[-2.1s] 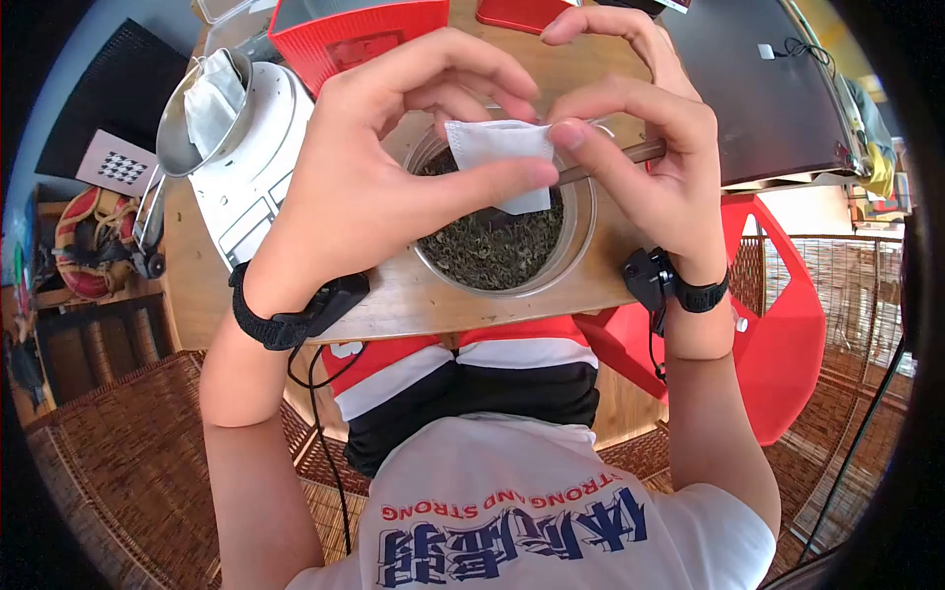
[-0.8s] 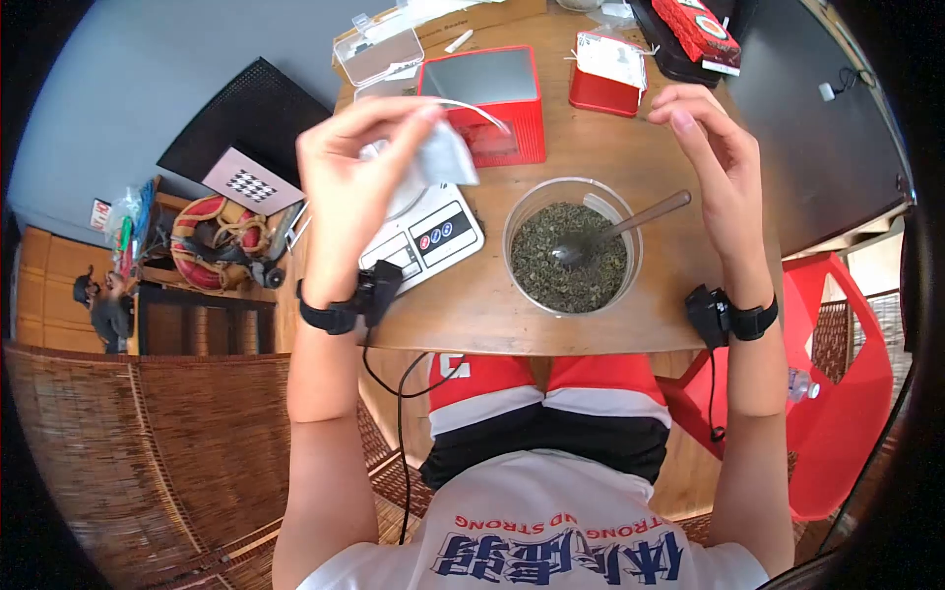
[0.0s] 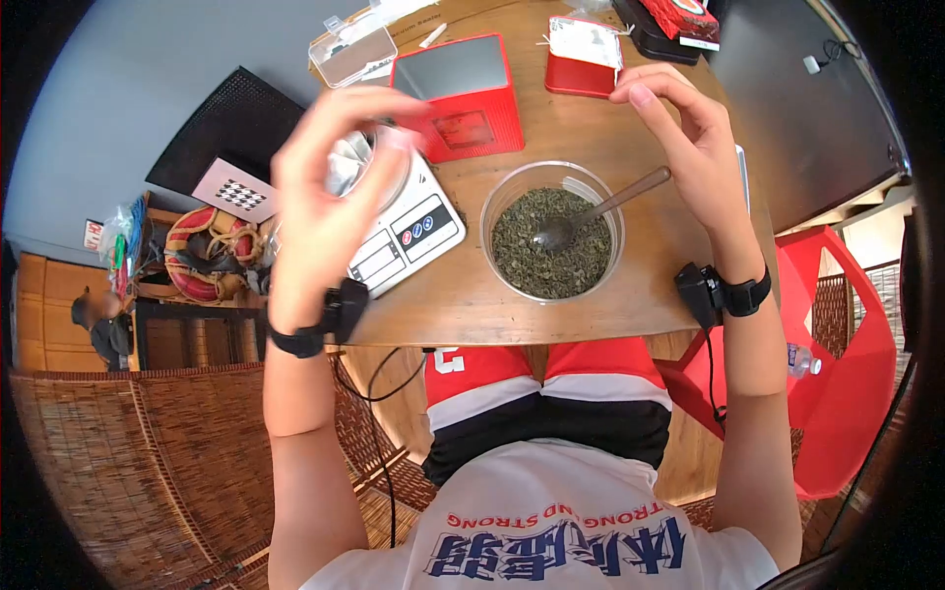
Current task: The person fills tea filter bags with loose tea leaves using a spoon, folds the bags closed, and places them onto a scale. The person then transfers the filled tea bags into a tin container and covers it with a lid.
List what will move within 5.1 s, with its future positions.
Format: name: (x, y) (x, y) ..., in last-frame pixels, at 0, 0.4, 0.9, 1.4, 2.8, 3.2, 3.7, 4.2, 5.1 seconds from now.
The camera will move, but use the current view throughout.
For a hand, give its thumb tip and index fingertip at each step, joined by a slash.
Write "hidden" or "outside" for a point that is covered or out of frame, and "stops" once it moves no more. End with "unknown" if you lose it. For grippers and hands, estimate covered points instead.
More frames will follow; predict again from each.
white drawstring tea bag: hidden hidden (570, 35) (570, 38) (524, 186) (504, 212) (510, 233) (513, 227) (515, 202)
left hand: (405, 134)/(406, 106) (536, 194)/(531, 189) (518, 175)/(518, 195) (517, 167)/(517, 190) (504, 179)/(506, 180) (510, 191)/(505, 193) (510, 205)/(500, 209) (509, 199)/(502, 202) (531, 237)/(540, 192)
right hand: (634, 94)/(622, 100) (642, 79)/(627, 91) (622, 57)/(606, 52) (598, 44)/(589, 42) (556, 166)/(530, 159) (550, 197)/(519, 169) (570, 236)/(547, 213) (550, 239)/(544, 215) (565, 229)/(557, 208)

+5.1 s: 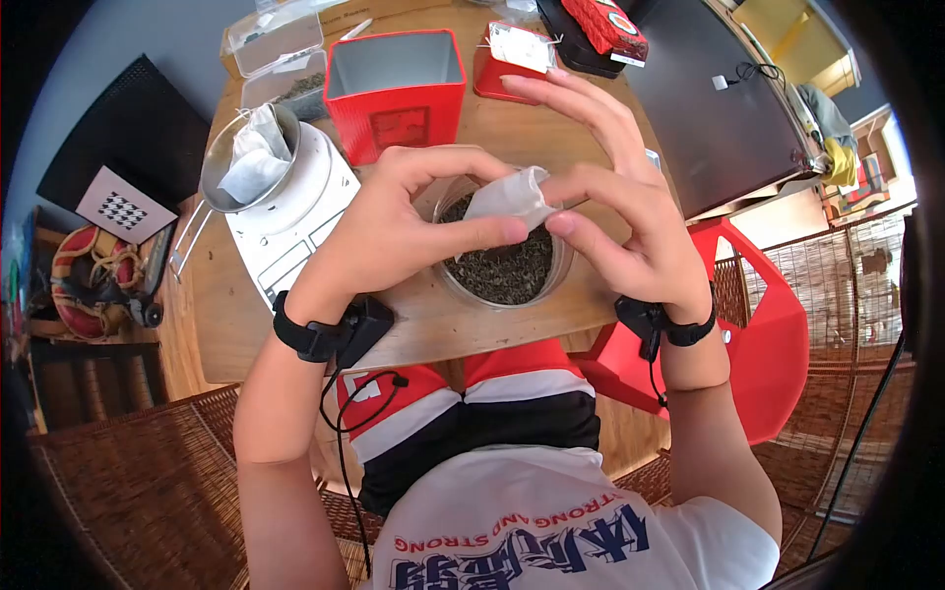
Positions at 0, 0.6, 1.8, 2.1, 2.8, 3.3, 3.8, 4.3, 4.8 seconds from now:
white drawstring tea bag: (509, 201) (486, 164) (479, 163) (483, 162) (482, 161) (488, 162) (509, 190) (495, 196) (497, 205)
translucent brown spoon: hidden (544, 216) (548, 215) (576, 247) (551, 181) (536, 194) (570, 198) (585, 169) (566, 156)
left hand: (510, 238)/(515, 192) (491, 169)/(500, 142) (486, 168)/(473, 149) (486, 162)/(473, 148) (487, 160)/(481, 148) (489, 152)/(484, 148) (506, 191)/(498, 172) (484, 217)/(487, 183) (483, 235)/(491, 185)
right hand: (555, 228)/(547, 207) (597, 182)/(586, 155) (579, 217)/(571, 206) (621, 241)/(597, 228) (575, 143)/(563, 160) (552, 136)/(538, 168) (595, 108)/(581, 133) (623, 89)/(605, 106) (630, 84)/(607, 103)

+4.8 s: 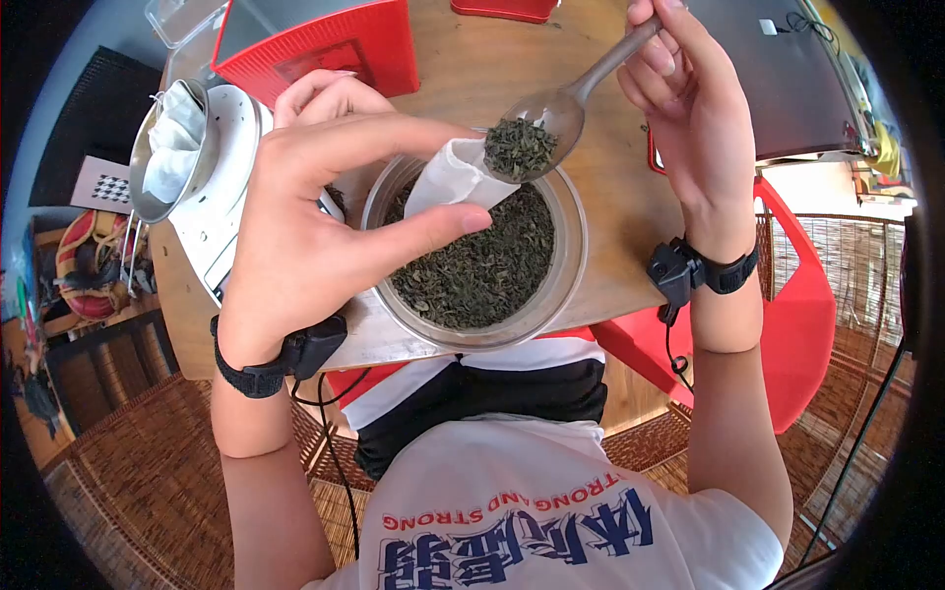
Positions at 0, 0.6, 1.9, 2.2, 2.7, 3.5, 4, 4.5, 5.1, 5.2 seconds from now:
white drawstring tea bag: (458, 180) (456, 185) (455, 186) (458, 200) (453, 204) (454, 205) (453, 208) (449, 215) (450, 205) (453, 205)
translucent brown spoon: (576, 94) (596, 121) (532, 167) (555, 126) (563, 158) (549, 169) (579, 83) (589, 87) (591, 159) (565, 168)
left hand: (440, 224)/(447, 150) (440, 223)/(434, 147) (433, 195)/(453, 136) (436, 193)/(452, 139) (438, 193)/(452, 142) (439, 176)/(449, 143) (424, 166)/(440, 146) stops
right hand: outside/(640, 21) (795, 102)/(711, 72) (568, 121)/(547, 151) (595, 70)/(565, 110) (582, 80)/(572, 128) (582, 50)/(547, 105) (689, 5)/(645, 22) (751, 24)/(688, 33) (706, 85)/(637, 105) (635, 127)/(601, 139)

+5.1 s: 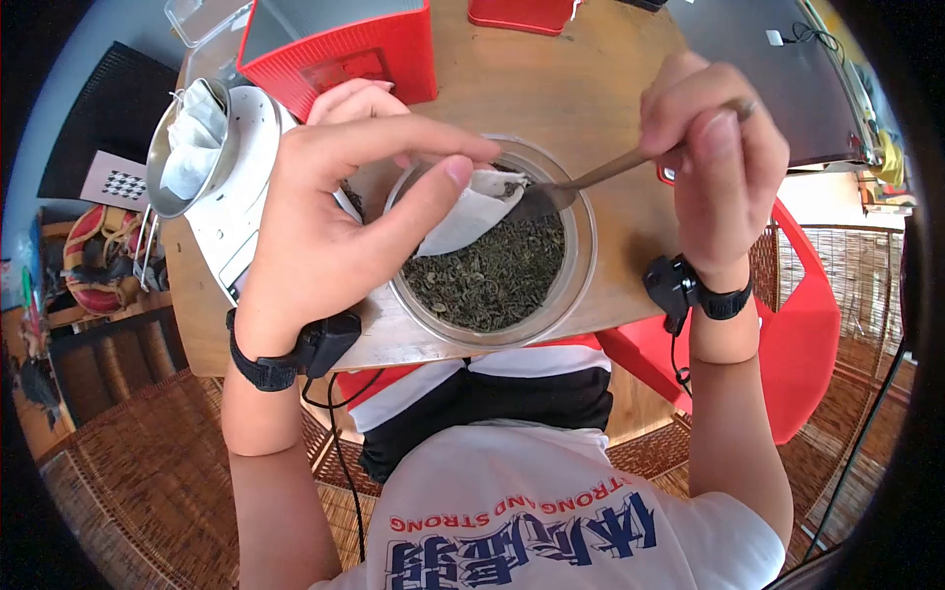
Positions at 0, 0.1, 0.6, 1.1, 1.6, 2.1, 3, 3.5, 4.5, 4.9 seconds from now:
translucent brown spoon: (608, 170) (583, 180) (581, 185) (558, 187) (599, 136) (609, 145) (577, 192) (552, 205) (616, 152) (624, 138)
left hand: (443, 174)/(469, 152) (443, 176)/(467, 154) (447, 174)/(468, 154) (446, 177)/(468, 155) (452, 177)/(476, 155) (442, 183)/(462, 158) (446, 186)/(477, 157) (452, 187)/(479, 159) (454, 189)/(473, 151) (452, 203)/(465, 147)
right hand: (715, 103)/(651, 120) (650, 141)/(617, 152) (611, 125)/(592, 153) (566, 90)/(554, 149) (684, 26)/(638, 51) (759, 69)/(692, 77) (612, 134)/(601, 152) (574, 107)/(563, 164) (792, 142)/(706, 118) (786, 129)/(704, 110)

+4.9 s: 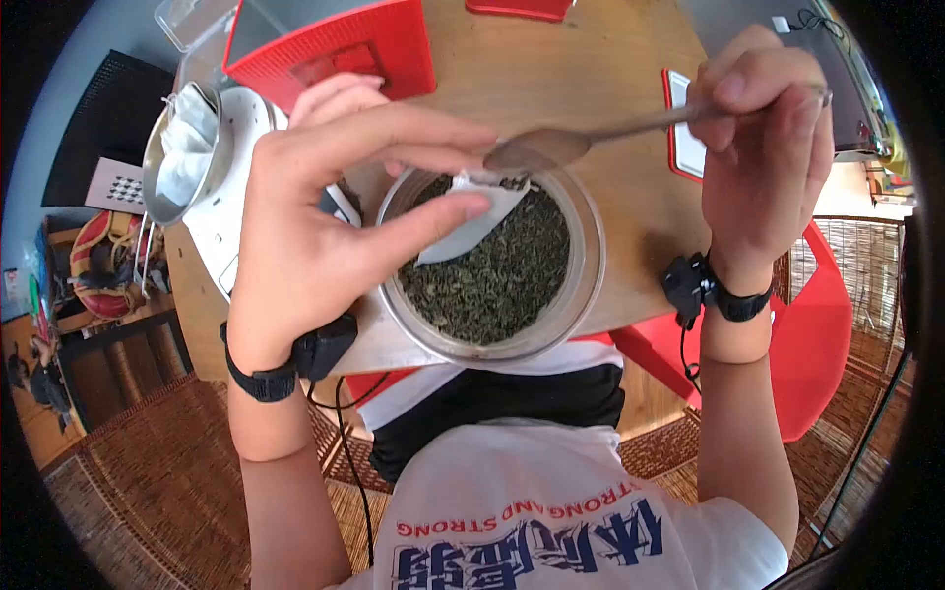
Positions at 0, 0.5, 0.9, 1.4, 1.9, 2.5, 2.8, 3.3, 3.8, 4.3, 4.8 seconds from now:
white drawstring tea bag: (474, 218) (460, 202) (454, 170) (468, 191) (471, 186) (482, 208) (484, 217) (476, 204) (485, 208) (465, 227) (466, 238)
translucent brown spoon: (632, 127) (638, 129) (583, 194) (552, 175) stops
left hand: (448, 201)/(459, 140) (437, 165)/(454, 104) (401, 115)/(405, 56) (419, 121)/(420, 82) (337, 121)/(353, 77) (409, 146)/(419, 107) (437, 153)/(445, 114) (375, 136)/(393, 92) (422, 135)/(436, 97) (440, 160)/(457, 124) (442, 175)/(458, 141)
right hand: (808, 116)/(719, 95) (806, 104)/(725, 84) (614, 182)/(590, 94) (759, 347)/(726, 259) (683, 364)/(683, 329) (670, 355)/(706, 330) (642, 332)/(642, 274) (831, 392)/(803, 413) (832, 405)/(816, 467) (554, 534)/(551, 520) (328, 461)/(306, 456)

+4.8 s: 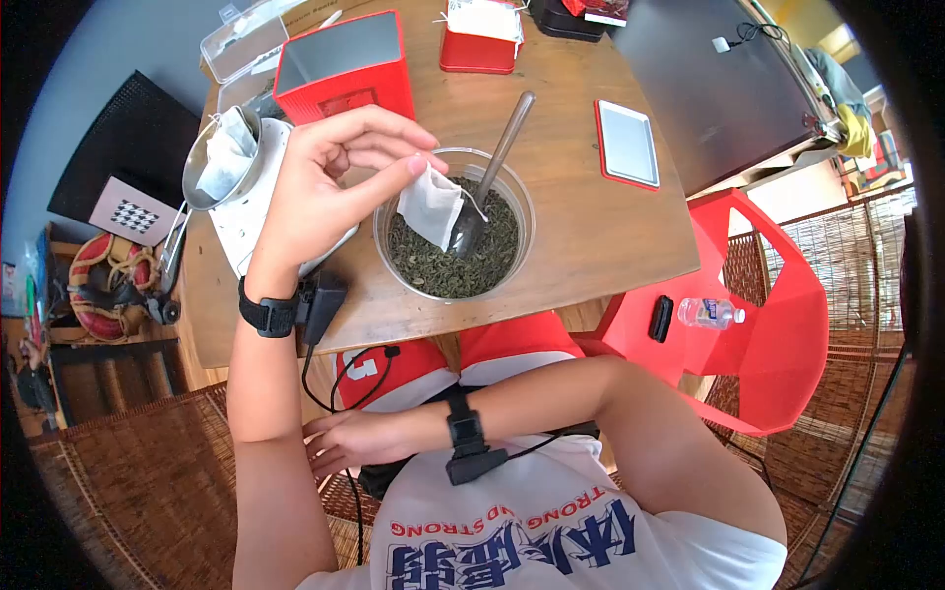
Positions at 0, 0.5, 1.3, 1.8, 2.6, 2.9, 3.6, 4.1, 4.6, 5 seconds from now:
white drawstring tea bag: (434, 206) (435, 205) (437, 206) (431, 204) (437, 211) (432, 183) (452, 203) (445, 189) stops
left hand: (419, 165)/(428, 145) (421, 167)/(428, 149) (421, 169)/(434, 147) (419, 167)/(428, 142) (422, 170)/(431, 145) (410, 147)/(414, 124) (458, 256)/(451, 153) (442, 200)/(440, 152) (443, 195)/(439, 148) (445, 199)/(441, 137)
right hand: (316, 453)/(295, 450) (288, 445)/(264, 461) (291, 447)/(269, 451) (289, 450)/(267, 455) (469, 443)/(461, 426) (510, 190)/(511, 151) (489, 188)/(484, 178) (491, 163)/(485, 160) (507, 131)/(488, 123) (498, 164)/(475, 151)

